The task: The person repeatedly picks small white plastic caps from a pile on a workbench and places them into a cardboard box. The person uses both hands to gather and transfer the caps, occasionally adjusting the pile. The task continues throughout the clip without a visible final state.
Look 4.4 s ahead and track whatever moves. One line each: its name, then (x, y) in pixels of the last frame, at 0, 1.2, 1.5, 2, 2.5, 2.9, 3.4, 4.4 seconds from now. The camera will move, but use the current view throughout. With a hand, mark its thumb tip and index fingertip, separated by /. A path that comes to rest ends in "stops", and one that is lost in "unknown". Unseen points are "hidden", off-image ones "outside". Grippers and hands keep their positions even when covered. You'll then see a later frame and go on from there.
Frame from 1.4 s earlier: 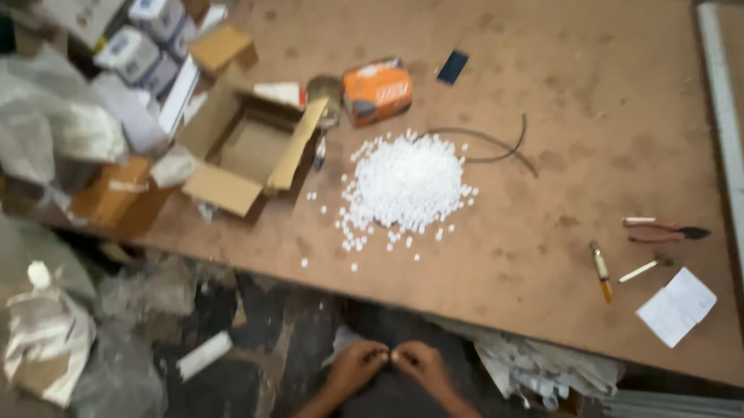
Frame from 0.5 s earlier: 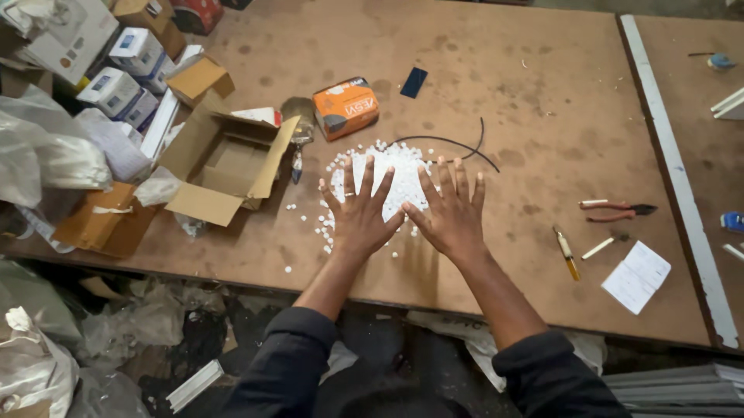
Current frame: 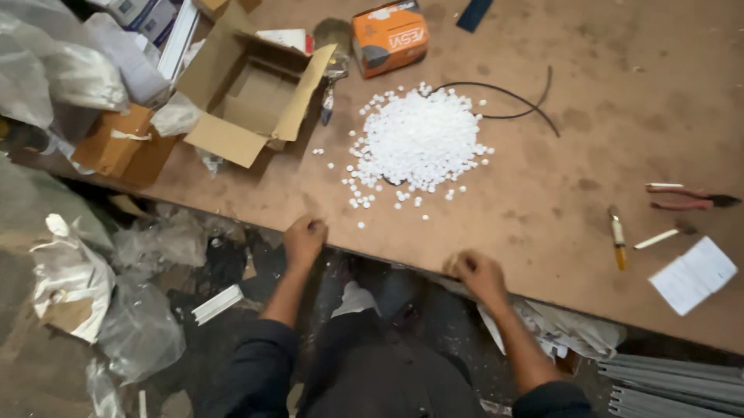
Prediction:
open cardboard box: (252, 93) (249, 87) (253, 90) (238, 90) (252, 137) (258, 135) stops
pair of white plastic caps: hidden (382, 229) (372, 228) (379, 229) (385, 230) (285, 173) (273, 178) (273, 178)
left hand: (325, 219)/(320, 213) (252, 116)/(237, 97) (259, 162)/(248, 132) (269, 135)/(266, 132) (307, 195)/(284, 164) (308, 251)/(296, 240) (325, 245)/(326, 237) (351, 196)/(351, 188)
right hand: (455, 257)/(457, 254) (387, 223)/(384, 221) (382, 221)/(377, 221) (374, 223)/(373, 221) (391, 223)/(383, 223) (325, 192)/(326, 193) (354, 207)/(356, 204) (323, 122)/(312, 122)

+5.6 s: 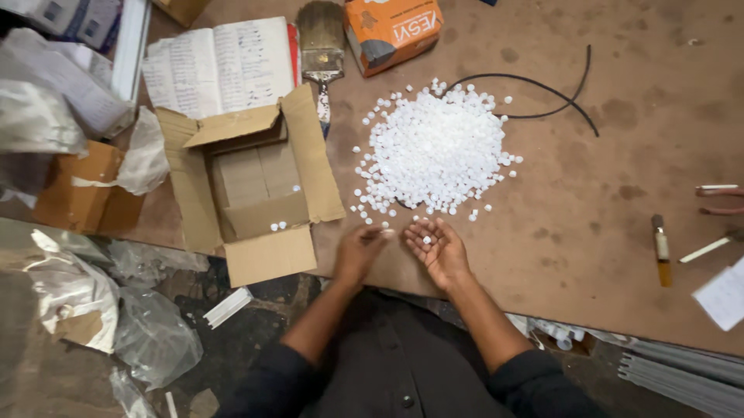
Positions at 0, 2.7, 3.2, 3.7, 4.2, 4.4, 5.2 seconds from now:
handful of white plastic caps: (428, 239) (465, 222) (468, 240) (455, 227) (440, 216) (446, 220) (435, 222)
right hand: (440, 218)/(419, 222) (468, 188)/(464, 207) (475, 205)/(467, 224) (459, 191)/(451, 208) (454, 191)/(438, 197) (462, 193)/(445, 200) (463, 200)/(433, 198)

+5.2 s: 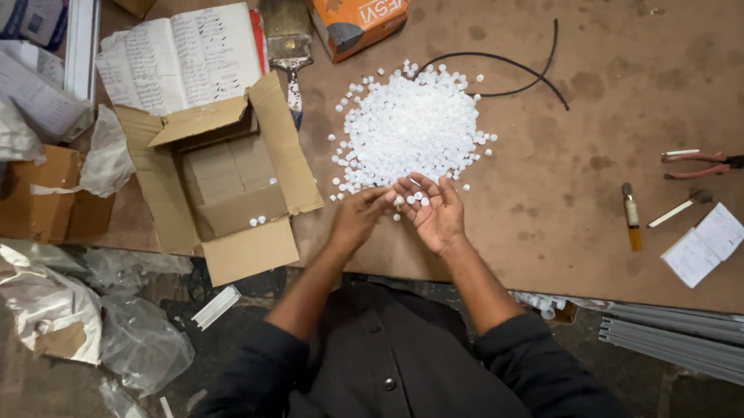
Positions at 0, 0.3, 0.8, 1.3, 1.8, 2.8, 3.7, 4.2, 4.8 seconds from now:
handful of white plastic caps: (417, 199) (413, 202) (407, 220) (405, 220) (415, 221) (282, 203) (226, 146) stops
left hand: (383, 195)/(387, 195) (355, 210)/(354, 200) (349, 216)/(348, 212) (379, 219)/(375, 206) (369, 215)/(370, 202) (229, 251)/(230, 240) (311, 288)/(313, 271) (391, 222)/(395, 206) (414, 224)/(420, 205)
right hand: (443, 175)/(414, 176) (422, 183)/(407, 186) (416, 200)/(401, 205) (410, 198)/(393, 204) (423, 199)/(403, 204) (276, 183)/(265, 191) (214, 189)/(207, 159) (454, 270)/(443, 259) (445, 212)/(427, 209)

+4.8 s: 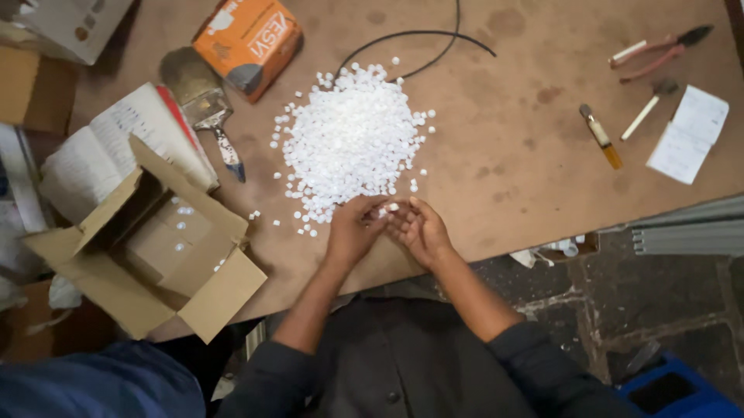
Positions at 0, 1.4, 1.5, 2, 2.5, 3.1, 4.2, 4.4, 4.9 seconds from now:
handful of white plastic caps: (389, 209) (414, 202) (414, 206) (425, 202) (429, 204) (432, 205) (393, 213) (381, 207) (381, 214)
left hand: (386, 220)/(384, 201) (370, 229)/(364, 214) (373, 232)/(370, 218) (392, 213)/(390, 197) (389, 207)/(390, 197) (389, 216)/(390, 207) (324, 207)/(314, 197) (332, 215)/(321, 200) (327, 227)/(322, 220)
right hand: (413, 197)/(396, 200) (420, 180)/(405, 184) (422, 185)/(406, 189) (432, 179)/(416, 185) (437, 180)/(420, 186) (437, 181)/(421, 187) (391, 193)/(380, 202) (381, 187)/(368, 196) (376, 196)/(366, 204)

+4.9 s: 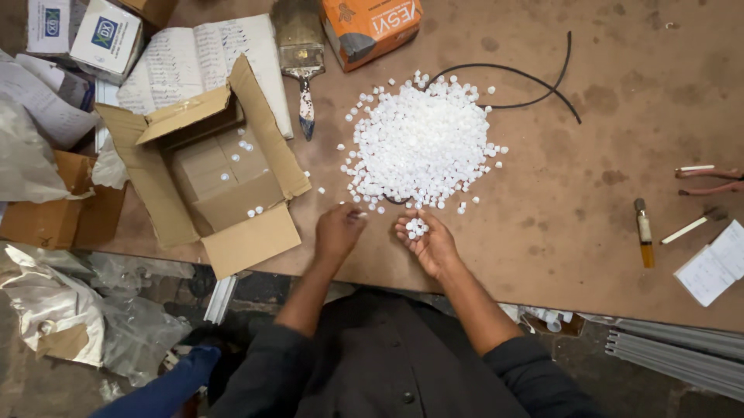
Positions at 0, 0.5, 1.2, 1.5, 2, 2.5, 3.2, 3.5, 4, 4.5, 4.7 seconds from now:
handful of white plastic caps: (416, 228) (419, 227) (421, 235) (398, 231) (267, 170) (231, 146) stops
handful of white plastic caps: hidden hidden hidden hidden hidden hidden hidden hidden (430, 272) (425, 254) (429, 267)
left hand: (364, 219)/(361, 211) (364, 216)/(362, 208) (366, 215)/(358, 202) (367, 255)/(358, 243) (302, 280)/(297, 266) (298, 286)/(308, 271) (336, 191)/(337, 189) (361, 221)/(366, 208) (374, 218)/(376, 207) (381, 218)/(373, 204) (330, 190)/(324, 164)
right hand: (421, 209)/(408, 212) (424, 208)/(411, 213) (425, 216)/(410, 220) (399, 211)/(385, 216) (269, 158)/(265, 154) (335, 217)/(324, 212) (417, 264)/(407, 263) (423, 234)/(411, 235) (438, 242)/(427, 248) (431, 229)/(419, 236) (431, 243)/(421, 252)

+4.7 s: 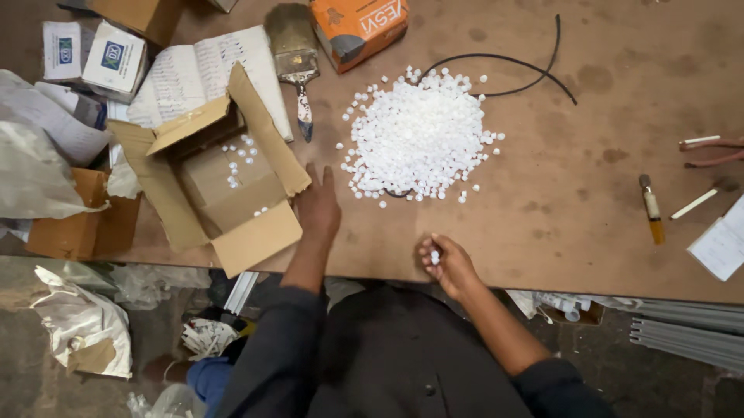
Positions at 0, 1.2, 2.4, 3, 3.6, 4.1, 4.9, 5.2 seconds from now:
handful of white plastic caps: (435, 257) (434, 253) hidden (447, 245) (462, 246) (459, 236) (282, 195) (210, 157)
left hand: (332, 187)/(324, 163) (415, 241)/(410, 224) (382, 214)/(379, 209) (352, 225)/(357, 211) (347, 225)/(343, 213) (381, 225)/(380, 215) (334, 279)/(335, 264) (324, 278)/(333, 264)
right hand: (435, 232)/(426, 242) (442, 227)/(426, 234) (414, 186)/(401, 194) (440, 211)/(429, 221) (469, 227)/(452, 228) (479, 215)/(452, 216) (287, 184)/(282, 176) (258, 217)/(260, 175)

